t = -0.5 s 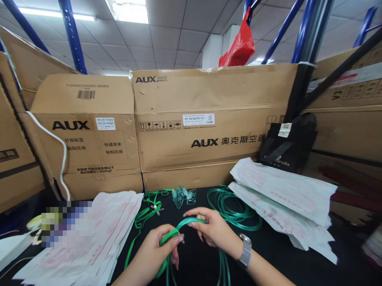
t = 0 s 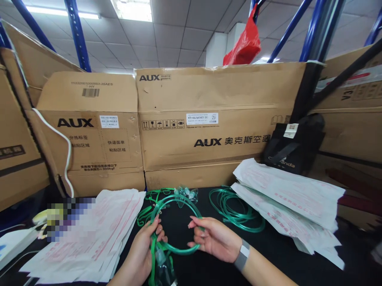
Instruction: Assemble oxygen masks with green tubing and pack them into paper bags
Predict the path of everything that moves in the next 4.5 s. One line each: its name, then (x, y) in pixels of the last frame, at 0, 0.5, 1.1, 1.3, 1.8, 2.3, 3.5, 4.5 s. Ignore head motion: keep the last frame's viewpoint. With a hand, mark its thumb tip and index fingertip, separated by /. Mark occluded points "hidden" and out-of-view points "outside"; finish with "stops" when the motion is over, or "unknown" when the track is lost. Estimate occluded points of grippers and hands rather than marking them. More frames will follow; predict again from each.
oxygen mask with coiled green tubing: (172, 237) (161, 218) (162, 233) (175, 254) (180, 261) (179, 261) (189, 244) (189, 244)
left hand: (161, 217)/(161, 221) (173, 222)/(167, 224) (151, 205)/(150, 220) (173, 224)/(169, 238) (179, 241)/(180, 252) (173, 233)/(176, 238) (155, 219)/(155, 213) (159, 220)/(157, 210)
right hand: (194, 218)/(191, 224) (187, 234)/(192, 201) (176, 250)/(171, 230) (184, 241)/(182, 209) (186, 226)/(186, 238) (186, 224)/(185, 236) (199, 207)/(199, 217) (199, 206)/(199, 216)

